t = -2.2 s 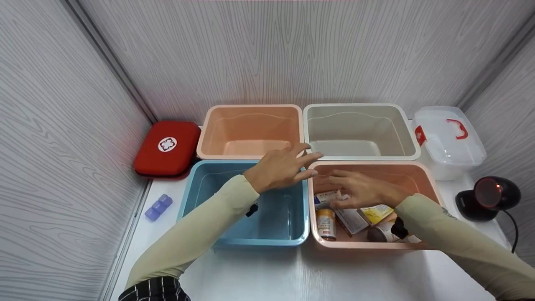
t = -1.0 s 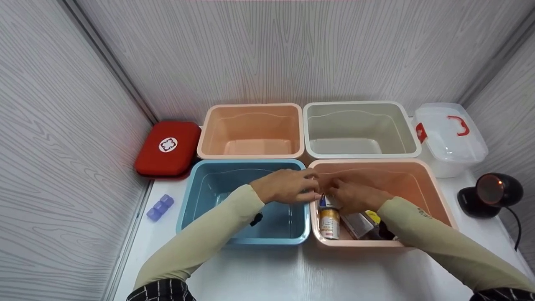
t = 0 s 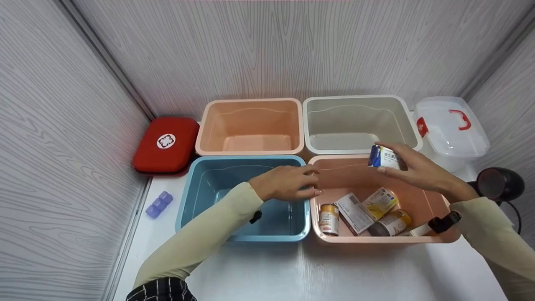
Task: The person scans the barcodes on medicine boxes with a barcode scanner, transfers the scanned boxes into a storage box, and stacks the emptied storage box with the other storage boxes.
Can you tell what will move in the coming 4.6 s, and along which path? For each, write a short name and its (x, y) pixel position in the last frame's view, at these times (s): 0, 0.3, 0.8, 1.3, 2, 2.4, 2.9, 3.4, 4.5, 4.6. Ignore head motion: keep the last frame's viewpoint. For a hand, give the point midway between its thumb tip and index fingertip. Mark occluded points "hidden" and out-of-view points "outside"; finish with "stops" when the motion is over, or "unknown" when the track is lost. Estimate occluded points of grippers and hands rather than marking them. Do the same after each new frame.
small white and blue medicine box: (384, 157) (392, 163) (416, 150) (447, 147) (472, 168) (461, 182) (461, 182) (471, 140) (357, 129) (355, 132)
right hand: (375, 154) (387, 154) (417, 133) (447, 133) (481, 156) (464, 174) (465, 175) (475, 132) (352, 120) (348, 122)

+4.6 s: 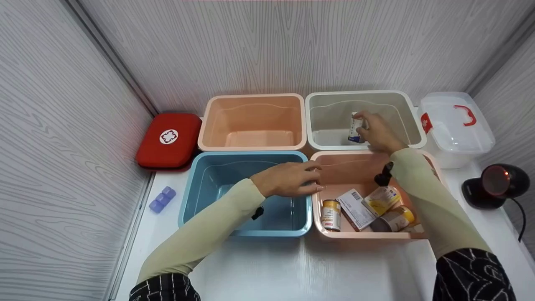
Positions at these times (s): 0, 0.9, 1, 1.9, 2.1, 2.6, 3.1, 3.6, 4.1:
small white and blue medicine box: (358, 128) (329, 135) stops
pill bottle with gray cap and orange-white label: (331, 215) (331, 215) (331, 215) (331, 215) (332, 215) (336, 202) (336, 207) (340, 187) (373, 161)
right hand: (351, 118) (334, 151) (333, 160) (323, 208) (327, 208) (337, 195) (328, 203) (336, 186) (367, 155)

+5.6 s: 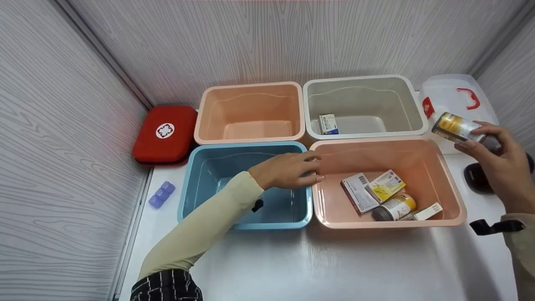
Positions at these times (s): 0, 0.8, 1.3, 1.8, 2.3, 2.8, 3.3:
pill bottle with gray cap and orange-white label: (458, 130) (465, 168) (466, 175) (471, 173) (489, 154) (446, 95) (356, 86)
right hand: (459, 133) (467, 167) (471, 174) (472, 174) (488, 151) (445, 92) (360, 79)

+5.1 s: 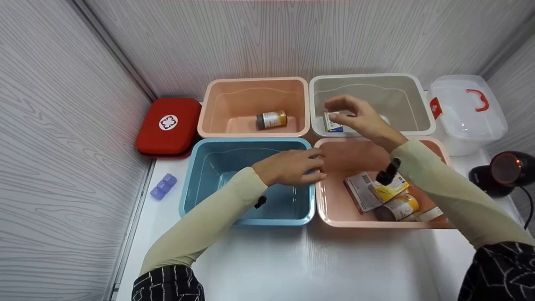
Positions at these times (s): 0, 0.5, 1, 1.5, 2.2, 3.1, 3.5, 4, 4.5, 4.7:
flat white medicine box with orange edge: (362, 193) (362, 193) (364, 195) (367, 186) (387, 150) (434, 135) (453, 136) (475, 142) (485, 164) (479, 171)

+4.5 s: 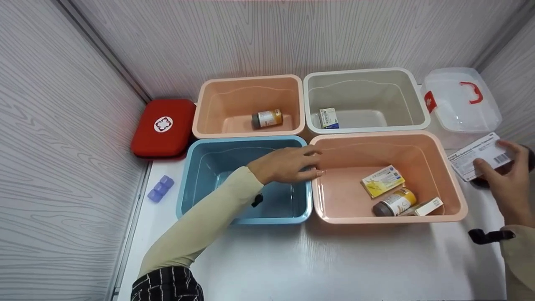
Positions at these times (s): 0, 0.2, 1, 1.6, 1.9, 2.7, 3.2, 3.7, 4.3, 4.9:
flat white medicine box with orange edge: (480, 156) (474, 163) (479, 149) (458, 83) (396, 86) (361, 120) stops
right hand: (482, 147) (474, 154) (486, 142) (459, 79) (398, 80) (364, 90) (359, 106) (358, 162) (369, 179) (372, 172)

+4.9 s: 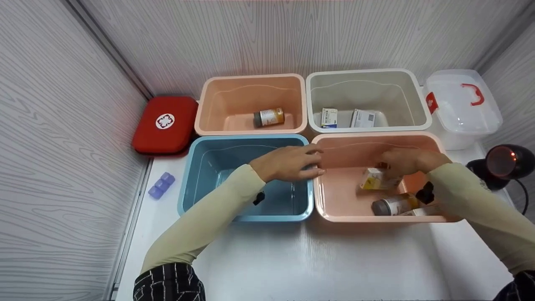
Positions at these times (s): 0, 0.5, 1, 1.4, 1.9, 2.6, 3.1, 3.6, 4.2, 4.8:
yellow and white medicine box: (379, 178) (378, 150) (386, 142) (413, 127) (473, 122) (471, 158) (486, 131) (435, 86) (359, 107) (348, 119)
right hand: (373, 171) (375, 145) (389, 135) (418, 119) (480, 120) (471, 156) (489, 129) (439, 85) (358, 100) (359, 96)

